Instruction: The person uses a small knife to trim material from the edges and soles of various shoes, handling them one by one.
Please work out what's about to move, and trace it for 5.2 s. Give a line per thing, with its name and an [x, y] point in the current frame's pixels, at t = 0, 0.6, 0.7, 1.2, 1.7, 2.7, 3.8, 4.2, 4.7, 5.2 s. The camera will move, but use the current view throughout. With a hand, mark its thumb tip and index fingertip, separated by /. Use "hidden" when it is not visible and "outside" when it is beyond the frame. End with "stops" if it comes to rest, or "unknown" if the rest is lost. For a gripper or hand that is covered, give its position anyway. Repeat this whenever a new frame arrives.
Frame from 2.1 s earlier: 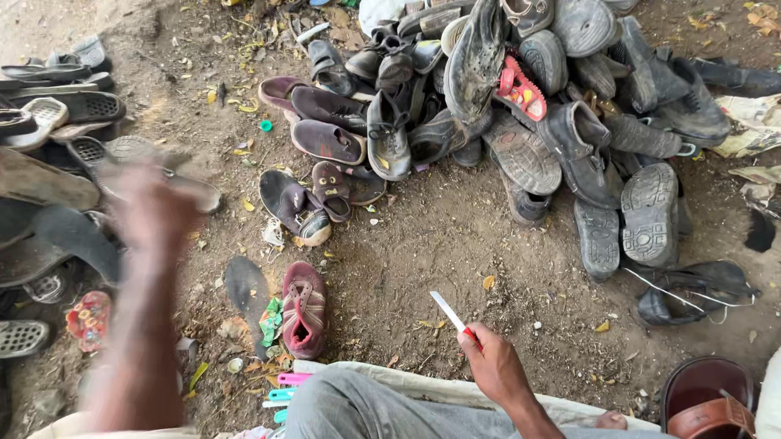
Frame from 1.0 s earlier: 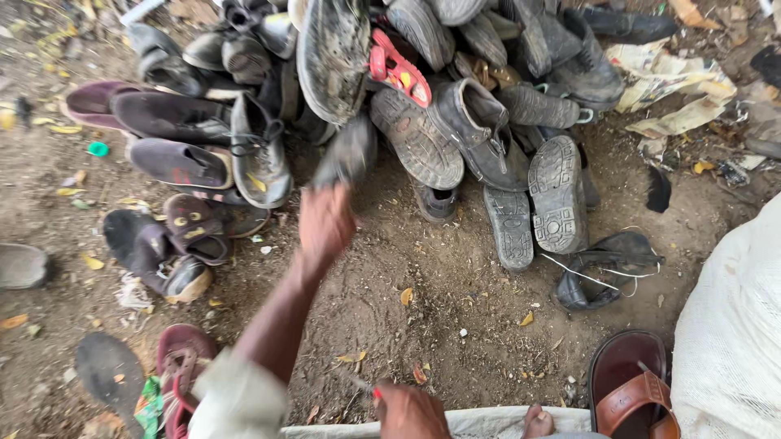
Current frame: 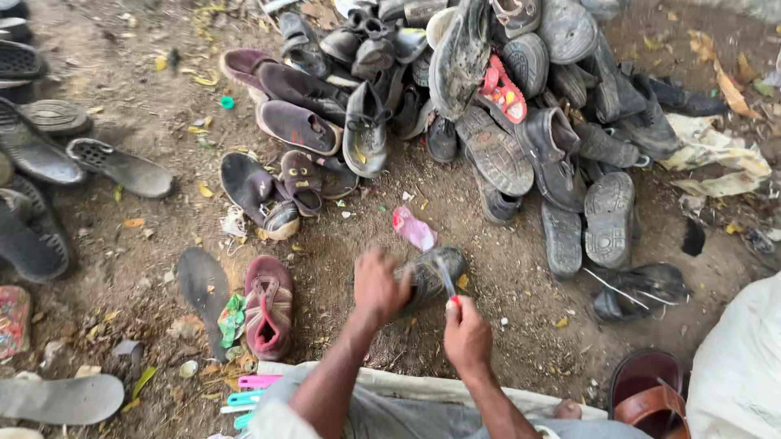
small red-handled knife: [449, 287] [437, 277] [435, 278] [426, 306] [423, 294] [426, 306] [419, 319] [415, 332] hidden hidden
pink plastic scrap: [414, 228] outside hidden hidden hidden hidden hidden hidden hidden hidden
left hand: [412, 271]/[402, 259] [143, 370]/[120, 358] [138, 410]/[114, 399] [400, 308]/[399, 304] [410, 303]/[407, 304] [410, 295]/[412, 293] [414, 294]/[410, 288] [413, 289]/[411, 285] [418, 291]/[412, 290] [432, 312]/[426, 309]
right hand: [448, 302]/[450, 300] [440, 294]/[441, 294] [438, 294]/[438, 294] [436, 317]/[440, 318] [431, 309]/[435, 312] [430, 312]/[434, 317] [422, 330]/[419, 341] [413, 336]/[414, 347] [408, 342]/[412, 354] [437, 339]/[425, 343]

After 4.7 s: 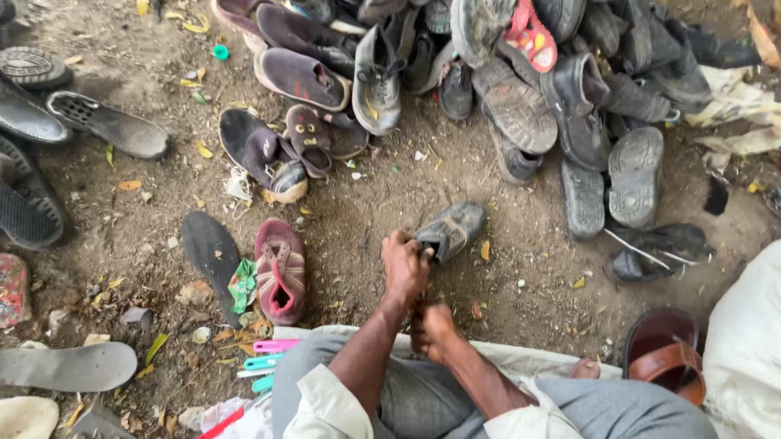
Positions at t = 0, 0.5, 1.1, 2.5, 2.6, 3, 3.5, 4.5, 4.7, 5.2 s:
small red-handled knife: hidden hidden [440, 297] [428, 298] [429, 297] [433, 292] [451, 271] [433, 274] [432, 279] [442, 268]
dusty dark grey small shoe: [445, 233] [443, 237] [452, 231] [445, 225] [447, 226] [447, 230] [406, 224] [398, 215] [398, 219] [391, 248]
left hand: [429, 255]/[422, 254] [444, 276]/[438, 273] [452, 270]/[449, 263] [454, 255]/[450, 249] [455, 254]/[452, 248] [428, 282]/[432, 281] [450, 260]/[442, 248] [447, 245]/[441, 244] [450, 238]/[443, 238] [437, 248]/[432, 249]
right hand: [418, 305]/[423, 318] [445, 302]/[433, 306] [440, 304]/[434, 319] [421, 308]/[419, 319] [424, 303]/[421, 311] [438, 293]/[430, 301] [452, 279]/[443, 291] [430, 279]/[427, 293] [425, 291]/[418, 302] [441, 278]/[434, 289]

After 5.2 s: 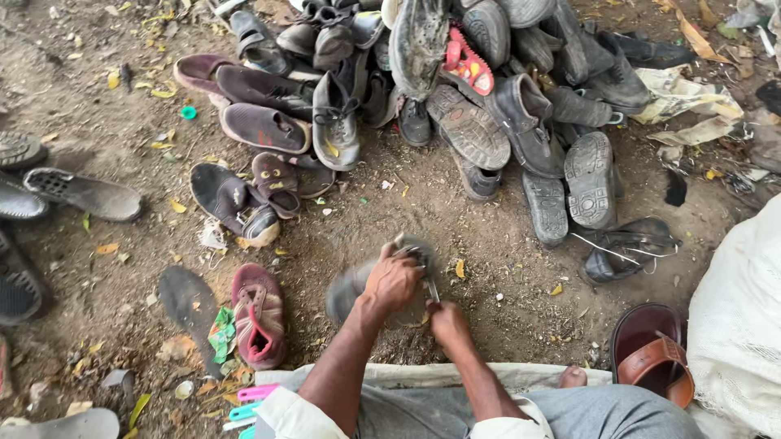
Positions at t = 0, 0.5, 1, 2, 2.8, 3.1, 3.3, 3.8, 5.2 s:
small red-handled knife: [433, 295] [433, 275] [429, 279] [417, 300] [419, 301] [414, 297] [418, 316] [414, 325] [418, 319]
left hand: [422, 277]/[418, 278] [428, 275]/[415, 276] [426, 268]/[414, 272] [419, 259]/[409, 264] [410, 250]/[389, 252] [405, 260]/[380, 247] [405, 260]/[380, 247] [409, 259]/[384, 243] [411, 281]/[401, 273]
right hand: [433, 305]/[428, 316] [435, 288]/[429, 299] [431, 293]/[425, 304] [419, 314]/[415, 322] [427, 302]/[422, 314] [416, 297]/[421, 315] [419, 318]/[428, 340] [417, 329]/[424, 347] [421, 322]/[423, 334]

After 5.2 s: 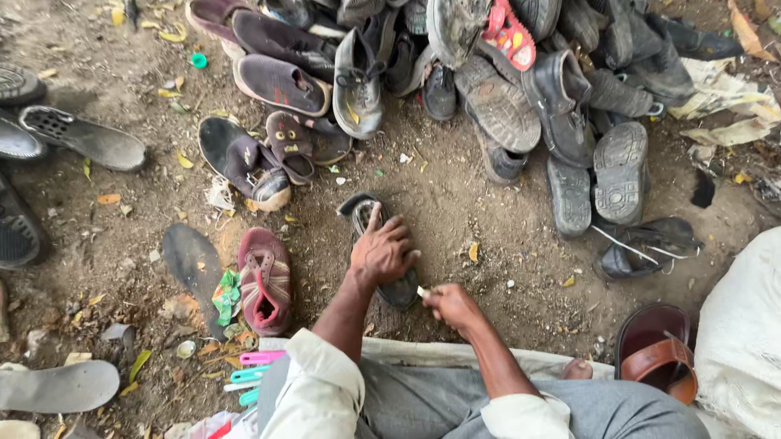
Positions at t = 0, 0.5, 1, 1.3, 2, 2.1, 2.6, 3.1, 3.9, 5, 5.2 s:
small red-handled knife: [423, 293] [418, 320] [435, 277] [432, 280] [424, 304] [423, 298] [429, 277] [423, 281] [424, 290] [412, 316] [410, 306]
dusty dark grey small shoe: [383, 251] [384, 252] [362, 259] [367, 258] [370, 257] [371, 255] [366, 279] [366, 272] [380, 271] [386, 270] [387, 266]
left hand: [422, 254]/[411, 246] [416, 245]/[404, 245] [421, 261]/[404, 249] [425, 262]/[415, 243] [425, 255]/[413, 247] [425, 252]/[413, 245] [431, 259]/[405, 238] [431, 265]/[406, 233] [434, 249]/[408, 227] [434, 239]/[409, 217] [434, 240]/[408, 222]
right hand: [426, 295]/[427, 307] [422, 323]/[427, 334] [435, 280]/[438, 290] [434, 281]/[439, 291] [427, 313]/[428, 324] [424, 304]/[427, 315] [430, 277]/[431, 287] [421, 279]/[420, 284] [424, 295]/[425, 302] [414, 316]/[415, 332] [414, 314]/[418, 329]

